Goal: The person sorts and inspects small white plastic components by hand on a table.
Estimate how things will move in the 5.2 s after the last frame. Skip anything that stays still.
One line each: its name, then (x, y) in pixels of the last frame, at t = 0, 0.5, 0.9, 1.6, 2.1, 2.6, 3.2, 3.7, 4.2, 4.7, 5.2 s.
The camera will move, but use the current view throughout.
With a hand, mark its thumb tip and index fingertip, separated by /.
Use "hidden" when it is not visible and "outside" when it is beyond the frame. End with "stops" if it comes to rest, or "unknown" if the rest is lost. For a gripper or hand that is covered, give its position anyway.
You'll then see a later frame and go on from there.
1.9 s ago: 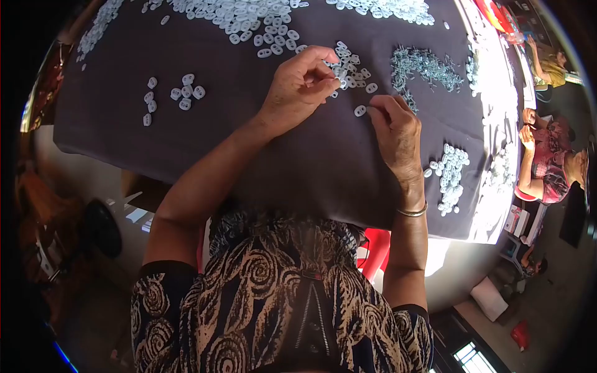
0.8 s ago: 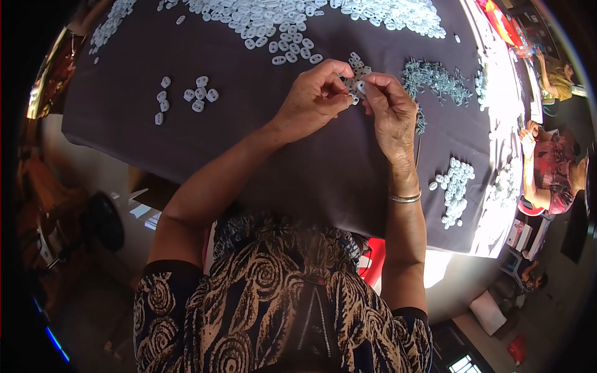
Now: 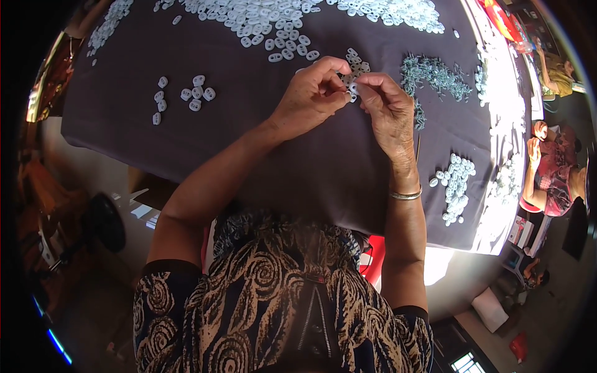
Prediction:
white oval plastic cap: (354, 88) (355, 91) (359, 94) (356, 100) (358, 100) (358, 99) (358, 100) (354, 111) (351, 114) (330, 101) (304, 87)
small white plastic base: (351, 94) (353, 96) (356, 100) (354, 104) (356, 104) (356, 103) (355, 105) (354, 113) (351, 116) (329, 103) (303, 89)
left hand: (347, 96)/(350, 74) (349, 96)/(347, 73) (350, 96)/(356, 81) (352, 91)/(358, 81) (353, 90)/(360, 75) (350, 87)/(364, 73) (356, 98)/(362, 75) (353, 101)/(370, 92) (348, 101)/(364, 97) (345, 101)/(361, 93) (304, 75)/(309, 75)
right hand: (362, 86)/(359, 81) (353, 104)/(355, 89) (354, 104)/(356, 89) (353, 106)/(355, 89) (352, 104)/(357, 90) (350, 107)/(358, 89) (344, 108)/(359, 86) (340, 113)/(355, 108) (337, 112)/(353, 114) (329, 114)/(351, 115) (372, 91)/(379, 111)

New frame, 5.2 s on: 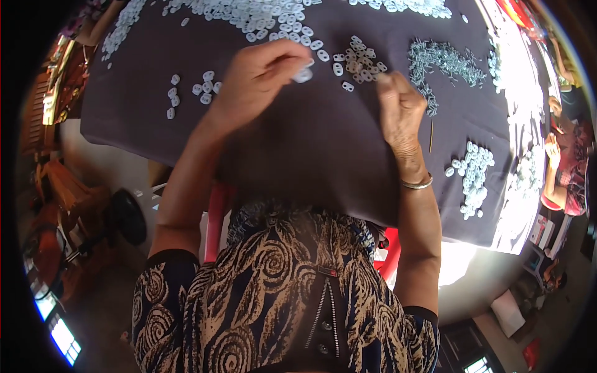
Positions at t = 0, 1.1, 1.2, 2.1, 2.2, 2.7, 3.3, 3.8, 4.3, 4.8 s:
white oval plastic cap: (303, 75) (195, 100) stops
small white plastic base: (302, 76) (195, 101) stops
small white plastic base: (348, 87) (348, 87) (348, 87) (341, 87) (342, 88) (360, 78) (349, 80) stops
left hand: (304, 63)/(309, 63) (328, 74)/(338, 58) (329, 74)/(341, 61) (321, 74)/(333, 61) (326, 75)/(338, 63) (340, 86)/(349, 61) (341, 83)/(347, 57) (340, 79)/(343, 66) (341, 80)/(347, 76) (342, 81)/(350, 73)
right hand: (376, 75)/(386, 96) (373, 83)/(371, 67) (371, 85)/(369, 69) (349, 92)/(351, 83) (351, 92)/(353, 86) (362, 80)/(361, 71) (353, 82)/(351, 78) (353, 84)/(352, 79) (355, 83)/(354, 81) (349, 85)/(356, 79)

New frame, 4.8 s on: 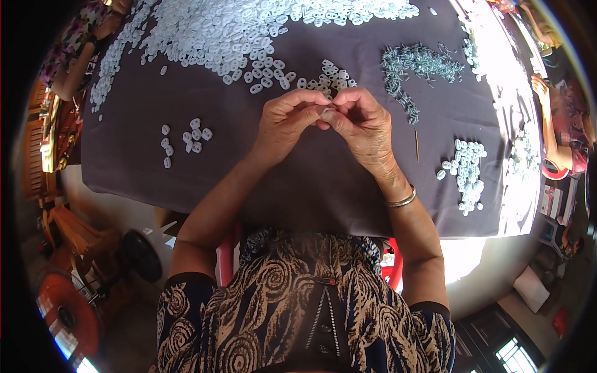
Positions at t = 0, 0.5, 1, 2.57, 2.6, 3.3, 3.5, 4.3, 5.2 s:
white oval plastic cap: (327, 111) hidden hidden hidden hidden hidden hidden hidden (341, 102)
small white plastic base: (328, 112) hidden hidden (323, 101) (323, 101) (320, 101) (322, 101) (308, 86) (307, 87)
small metal spring clip: hidden hidden hidden (325, 94) (325, 94) (321, 98) (321, 99) (308, 84) (305, 85)
left hand: (321, 110)/(327, 101) (314, 121)/(323, 113) (320, 126)/(326, 119) (322, 103)/(315, 77) (322, 103)/(315, 77) (320, 105)/(310, 80) (319, 103)/(309, 80) (306, 88)/(305, 81) (306, 90)/(306, 82)
right hand: (327, 113)/(333, 106) (323, 127)/(330, 126) (326, 126)/(328, 127) (329, 90)/(325, 90) (329, 90)/(324, 91) (323, 92)/(323, 93) (321, 92)/(322, 94) (340, 85)/(341, 81) (346, 105)/(339, 96)

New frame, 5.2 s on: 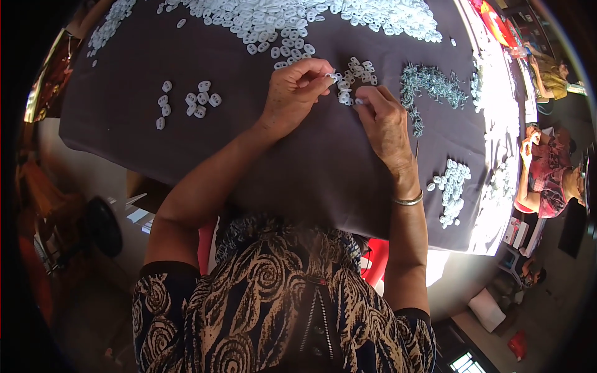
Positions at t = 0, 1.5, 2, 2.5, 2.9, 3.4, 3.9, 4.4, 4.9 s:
white oval plastic cap: (359, 101) (351, 82) (350, 84) (343, 90) (344, 88) (345, 91) (345, 96) (343, 104) (328, 98)
small white plastic base: (333, 77) (344, 94) (345, 95) (342, 98) (341, 93) (343, 96) (344, 99) (342, 105) (328, 100)
left hand: (332, 80)/(333, 72) (341, 98)/(344, 71) (341, 100)/(345, 72) (340, 99)/(341, 74) (339, 98)/(343, 75) (337, 96)/(343, 85) (340, 93)/(342, 85) (338, 97)/(345, 82) (332, 97)/(349, 79)
right hand: (362, 104)/(360, 94) (359, 81)/(357, 78) (357, 83)/(356, 80) (350, 87)/(351, 84) (348, 93)/(351, 85) (342, 101)/(350, 86) (340, 101)/(347, 86) (331, 109)/(339, 82) (322, 107)/(339, 106)

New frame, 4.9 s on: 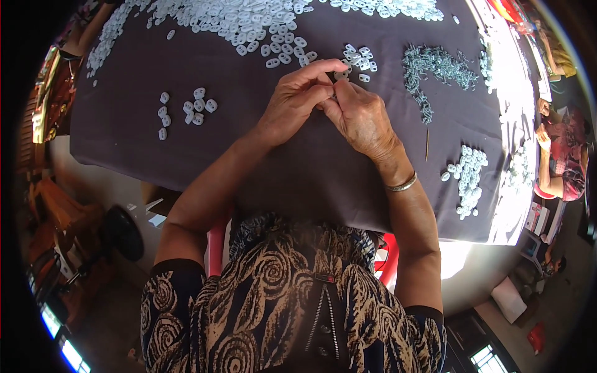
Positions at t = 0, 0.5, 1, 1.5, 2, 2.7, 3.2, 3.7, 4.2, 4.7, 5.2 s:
white oval plastic cap: (324, 91) (306, 87) (261, 96) (223, 108) stops
small white plastic base: (324, 93) (306, 89) (261, 98) (223, 109) stops
white oval plastic cap: hidden hidden hidden hidden hidden (331, 68) (338, 71) (349, 86) (347, 91) (343, 81) (369, 92)
small white plastic base: hidden hidden hidden hidden (354, 92) (354, 92) (351, 89) (353, 85) (349, 92) (342, 80) (342, 81)
left hand: (329, 89)/(345, 69) (300, 73)/(308, 67) (243, 76)/(240, 66) (328, 79)/(336, 71) (345, 92)/(352, 57) (326, 70)/(330, 56) (335, 78)/(338, 61) (347, 89)/(349, 72) (343, 89)/(345, 82) (336, 83)/(337, 62) (334, 82)/(340, 70)
right hand: (321, 101)/(339, 98) (333, 90)/(347, 89) (360, 79)/(361, 71) (364, 89)/(366, 82) (369, 76)/(371, 71) (375, 85)/(373, 78) (357, 88)/(359, 83) (358, 82)/(354, 83) (354, 86)/(351, 84) (347, 78)/(345, 74) (386, 75)/(387, 72)

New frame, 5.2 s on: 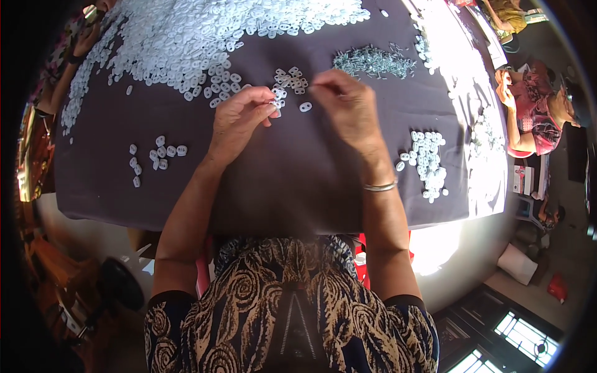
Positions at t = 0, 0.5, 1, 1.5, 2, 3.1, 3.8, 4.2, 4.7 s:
small metal spring clip: hidden (347, 100) (282, 85) (283, 97) (286, 96) (283, 104) stops
left hand: (271, 106)/(274, 94) (277, 108)/(281, 100) (278, 105)/(277, 86) (281, 107)/(278, 87) (281, 107)/(277, 87) (282, 111)/(279, 89) (282, 111)/(278, 88) (276, 109)/(275, 103) (278, 106)/(272, 94)
right hand: (317, 88)/(316, 85) (354, 98)/(355, 95) (293, 88)/(290, 87) (286, 92)/(286, 94) (291, 89)/(286, 91) (285, 97)/(283, 100) (282, 98)/(283, 101) (281, 97)/(280, 99) (295, 88)/(289, 95)

